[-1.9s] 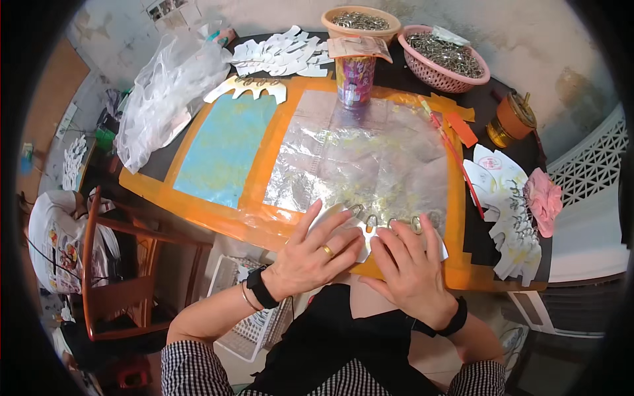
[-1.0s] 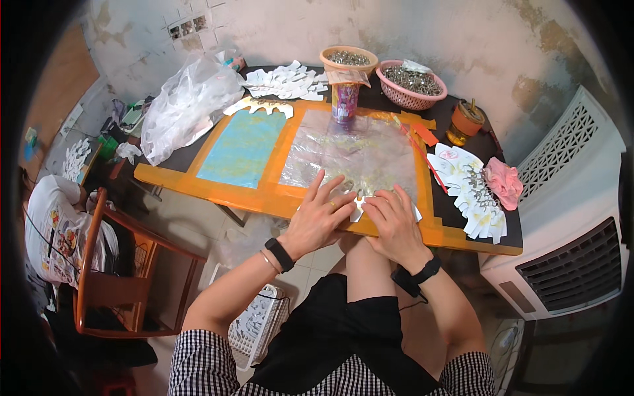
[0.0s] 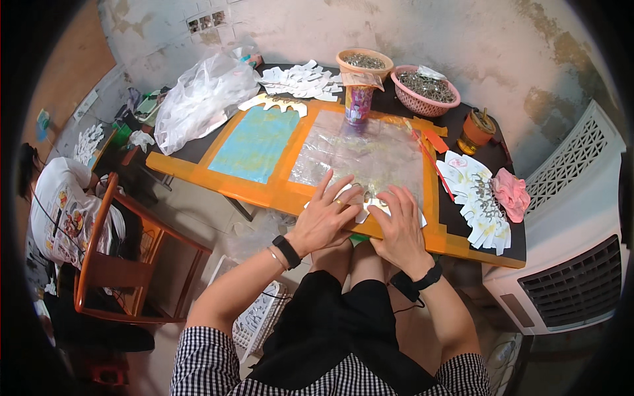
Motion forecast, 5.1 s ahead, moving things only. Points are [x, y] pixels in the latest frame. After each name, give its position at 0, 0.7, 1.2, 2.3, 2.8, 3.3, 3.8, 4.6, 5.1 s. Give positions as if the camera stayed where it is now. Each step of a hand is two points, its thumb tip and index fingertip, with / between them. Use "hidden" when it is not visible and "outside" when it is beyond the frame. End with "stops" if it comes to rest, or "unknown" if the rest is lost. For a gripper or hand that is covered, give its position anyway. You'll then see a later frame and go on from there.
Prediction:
white scalloped strip with metal loops: [366, 207] [366, 210] [363, 207] [370, 156] [378, 160] [377, 161] [373, 164] [368, 166] [362, 168]
left hand: [349, 231]/[357, 210] [353, 232]/[359, 212] [349, 199]/[342, 180] [365, 161]/[369, 166] [377, 171]/[378, 164] [383, 174]/[374, 166] [375, 173]/[362, 161] [371, 177]/[339, 154] [367, 180]/[334, 156]
right hand: [379, 233]/[373, 207] [380, 235]/[375, 211] [362, 240]/[374, 213] [380, 159]/[377, 161] [389, 161]/[380, 163] [385, 166]/[379, 164] [382, 167]/[374, 164] [381, 172]/[384, 169] [373, 179]/[374, 173]

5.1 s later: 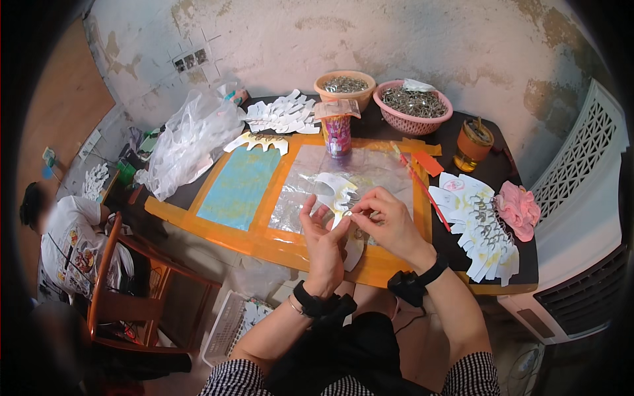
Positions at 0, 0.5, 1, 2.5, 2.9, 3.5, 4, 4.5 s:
white scalloped strip with metal loops: [343, 207] [349, 233] stops
left hand: [348, 219]/[314, 195] [347, 254]/[340, 227] [319, 230]/[316, 211] [356, 249]/[357, 243] stops
right hand: [354, 218]/[356, 211] [362, 236]/[365, 233] [367, 237]/[371, 234] [371, 238]/[367, 230] [371, 245]/[367, 238] [374, 244]/[373, 239] [380, 249]/[381, 242] [379, 249]/[380, 244]

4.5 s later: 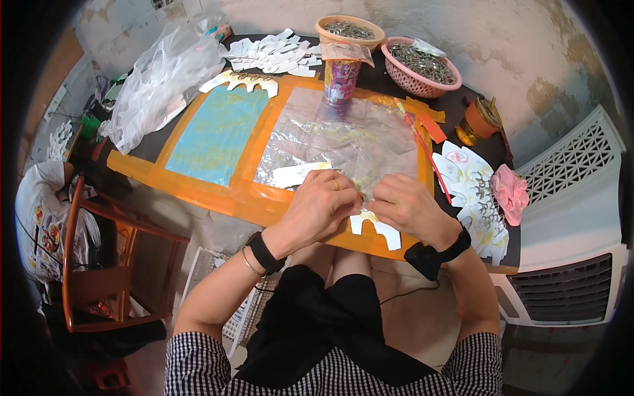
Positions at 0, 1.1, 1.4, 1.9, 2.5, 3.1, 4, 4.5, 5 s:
left hand: [354, 210]/[355, 206] [354, 229]/[364, 212] [359, 236]/[362, 214] [354, 222]/[359, 208] [354, 215]/[359, 211] [353, 215]/[360, 208] [354, 214]/[357, 208] [353, 223]/[358, 213] [355, 228]/[365, 214]
right hand: [378, 213]/[382, 209] [389, 213]/[373, 207] [389, 214]/[369, 197] [381, 213]/[373, 200] [381, 214]/[378, 208] [376, 209]/[375, 202] [375, 211]/[375, 206] [381, 219]/[381, 213] [386, 211]/[376, 203]

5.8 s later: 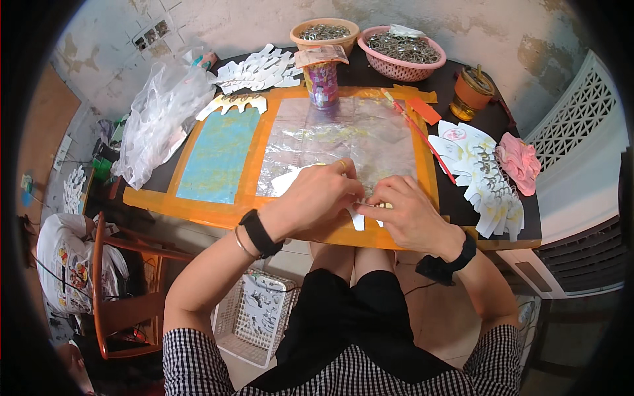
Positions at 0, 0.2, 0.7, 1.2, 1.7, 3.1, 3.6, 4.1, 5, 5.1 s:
left hand: [350, 200]/[356, 194] [350, 200]/[356, 195] [353, 207]/[360, 199] [345, 211]/[348, 201] [351, 201]/[342, 195] [349, 202]/[341, 198] [349, 204]/[348, 195] [349, 214]/[356, 198] [353, 212]/[352, 200] [351, 210]/[350, 199]
right hand: [385, 217]/[362, 210] [384, 217]/[362, 210] [390, 215]/[375, 209] [382, 224]/[365, 207] [376, 229]/[366, 208] [368, 223]/[364, 204] [370, 223]/[365, 202] [374, 215]/[370, 203] [366, 209]/[369, 207] [366, 208]/[369, 206]

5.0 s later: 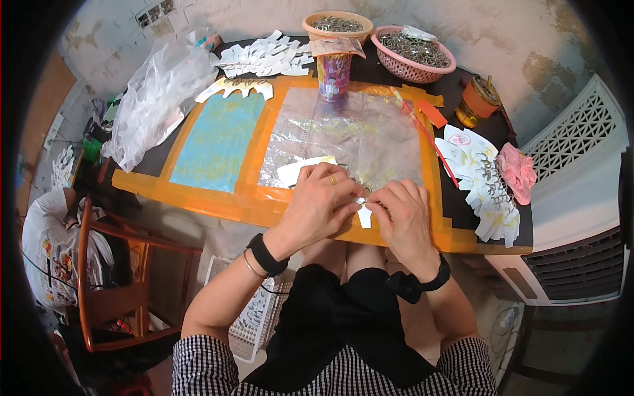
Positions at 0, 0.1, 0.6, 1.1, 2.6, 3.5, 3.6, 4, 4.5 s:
white scalloped strip with metal loops: [358, 199] [357, 199] [358, 200] [357, 200] [357, 199] [348, 192] [349, 204] [342, 254] [346, 261]
left hand: [357, 208]/[357, 196] [355, 206]/[355, 195] [356, 205]/[360, 194] [353, 204]/[359, 198] [363, 233]/[362, 212] [349, 224]/[343, 209] [323, 237]/[312, 229] [355, 250]/[353, 251] [358, 254]/[358, 249]
right hand: [371, 206]/[374, 204] [372, 205]/[375, 203] [375, 206]/[375, 203] [380, 209]/[373, 202] [385, 222]/[378, 207] [373, 206]/[375, 190] [377, 218]/[378, 203] [367, 272]/[370, 257] [367, 266]/[371, 268]

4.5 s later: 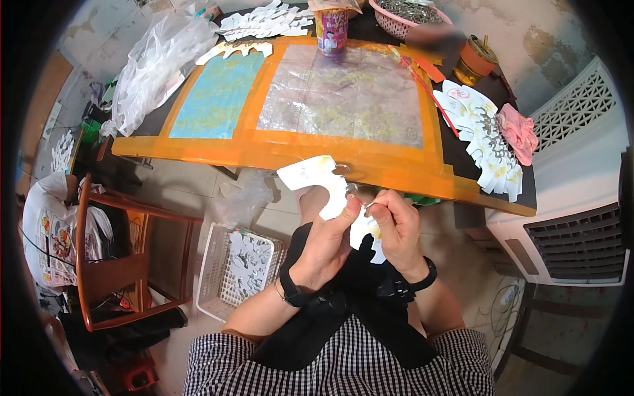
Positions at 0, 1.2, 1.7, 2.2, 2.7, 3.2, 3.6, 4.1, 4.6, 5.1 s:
white scalloped strip with metal loops: [345, 205] [344, 207] [350, 213] [350, 226] [338, 208] [346, 217] [347, 218] [347, 218] [344, 209] [348, 196]
left hand: [356, 198]/[357, 195] [341, 211]/[346, 202] [344, 211]/[352, 204] [338, 217]/[351, 206] [347, 205]/[351, 203] [326, 192]/[342, 192] [362, 227]/[363, 219] [355, 220]/[357, 221] [337, 206]/[345, 204] [367, 235]/[362, 216]
right hand: [366, 208]/[370, 213] [366, 212]/[367, 221] [355, 215]/[358, 221] [357, 214]/[358, 218] [349, 214]/[362, 221] [357, 206]/[364, 215] [358, 205]/[364, 214] [356, 201]/[361, 213] [367, 226]/[369, 226] [367, 214]/[372, 218]

